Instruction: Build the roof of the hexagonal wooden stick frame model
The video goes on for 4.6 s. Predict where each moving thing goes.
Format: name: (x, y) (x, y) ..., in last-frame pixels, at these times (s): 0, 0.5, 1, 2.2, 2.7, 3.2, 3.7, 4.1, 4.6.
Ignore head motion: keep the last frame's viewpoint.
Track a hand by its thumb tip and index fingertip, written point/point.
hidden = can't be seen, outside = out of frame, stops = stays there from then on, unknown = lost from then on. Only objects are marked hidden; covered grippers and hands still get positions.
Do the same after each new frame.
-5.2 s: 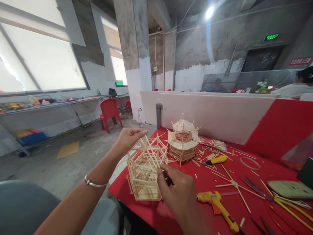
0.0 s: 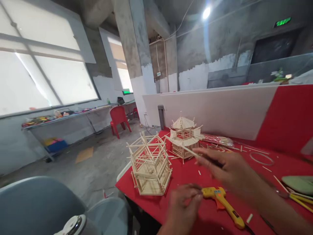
thin wooden stick: (182, 146) (144, 146) (162, 145) (143, 144) (144, 145) stops
left hand: (196, 188)/(199, 184) (134, 132)/(137, 131) (136, 155)/(135, 165) (142, 128)/(143, 134) (143, 129)/(144, 134) (144, 129)/(144, 133) (143, 129)/(144, 133) (141, 134)/(144, 131) (143, 134)/(145, 132)
right hand: (198, 158)/(193, 157) (159, 159)/(157, 155) (165, 153)/(163, 147) (151, 159)/(151, 161) (152, 160)/(152, 161) (153, 162)/(153, 162) (155, 163)/(154, 169) stops

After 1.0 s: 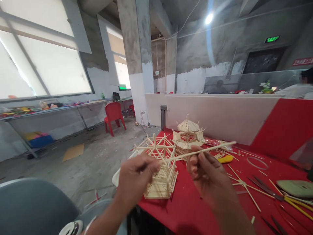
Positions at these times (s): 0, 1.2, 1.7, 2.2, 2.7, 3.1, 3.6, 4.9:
thin wooden stick: (198, 152) (161, 148) stops
left hand: (159, 160)/(157, 171) (157, 130)/(155, 136) (158, 131)/(156, 135) (158, 131)/(156, 135) (158, 131)/(156, 135) (155, 136)/(156, 133) stops
right hand: (197, 160)/(189, 152) (170, 164)/(168, 165) (171, 165)/(168, 166) (172, 167)/(169, 166) (173, 168)/(171, 173) stops

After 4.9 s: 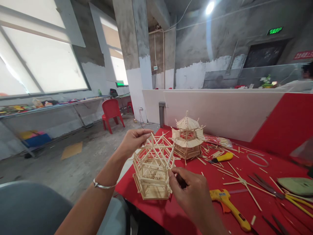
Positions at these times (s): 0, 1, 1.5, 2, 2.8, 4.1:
two-tier wooden pagoda model: (187, 138) (187, 138) (187, 138) (187, 138) (189, 129) (196, 126)
thin wooden stick: (160, 151) (160, 152) (198, 164) (205, 172) stops
left hand: (153, 136)/(153, 133) (153, 137)/(154, 133) (134, 130)/(132, 123) (206, 186)/(204, 174) (195, 145)/(190, 139) (208, 139)/(211, 132)
right hand: (171, 172)/(169, 175) (172, 173)/(169, 177) (209, 170)/(211, 177) (205, 146)/(199, 136) unknown

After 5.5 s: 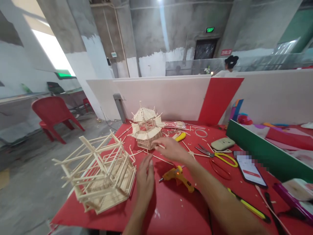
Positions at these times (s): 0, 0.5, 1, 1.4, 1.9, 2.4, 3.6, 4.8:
thin wooden stick: (164, 161) (164, 161) (164, 161) (164, 161) (164, 161) (164, 161) (164, 161) (147, 144)
left hand: (151, 162)/(153, 155) (141, 193)/(146, 190) (143, 189)/(147, 188) (141, 188)/(144, 184) (142, 189)/(145, 187) (143, 191)/(148, 190) (141, 191)/(147, 188) (132, 204)/(137, 197)
right hand: (156, 147)/(151, 145) (147, 196)/(138, 191) (148, 193)/(140, 189) (148, 193)/(138, 190) (148, 193)/(139, 190) (149, 194)/(140, 192) (147, 195)/(137, 193) (152, 149)/(151, 152)

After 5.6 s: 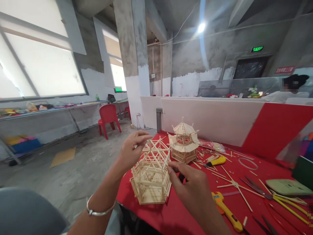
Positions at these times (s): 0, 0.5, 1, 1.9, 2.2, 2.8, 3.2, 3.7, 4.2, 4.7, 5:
right hand: (172, 170)/(167, 167) (166, 164)/(162, 161) (165, 164)/(161, 161) (166, 170)/(161, 165) (167, 169)/(162, 167) stops

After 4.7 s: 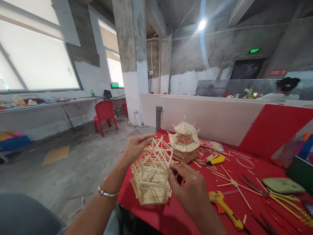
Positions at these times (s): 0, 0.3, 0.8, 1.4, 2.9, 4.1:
thin wooden stick: (161, 153) (162, 153) (161, 153) (162, 154) (162, 154) outside
left hand: (154, 139)/(156, 136) (154, 139)/(156, 136) (153, 139)/(156, 136) (153, 139)/(155, 135) (153, 139)/(155, 136) outside
right hand: (172, 170)/(167, 170) (173, 171)/(168, 170) (173, 171)/(167, 169) (173, 173)/(167, 169) (174, 174)/(167, 168) outside

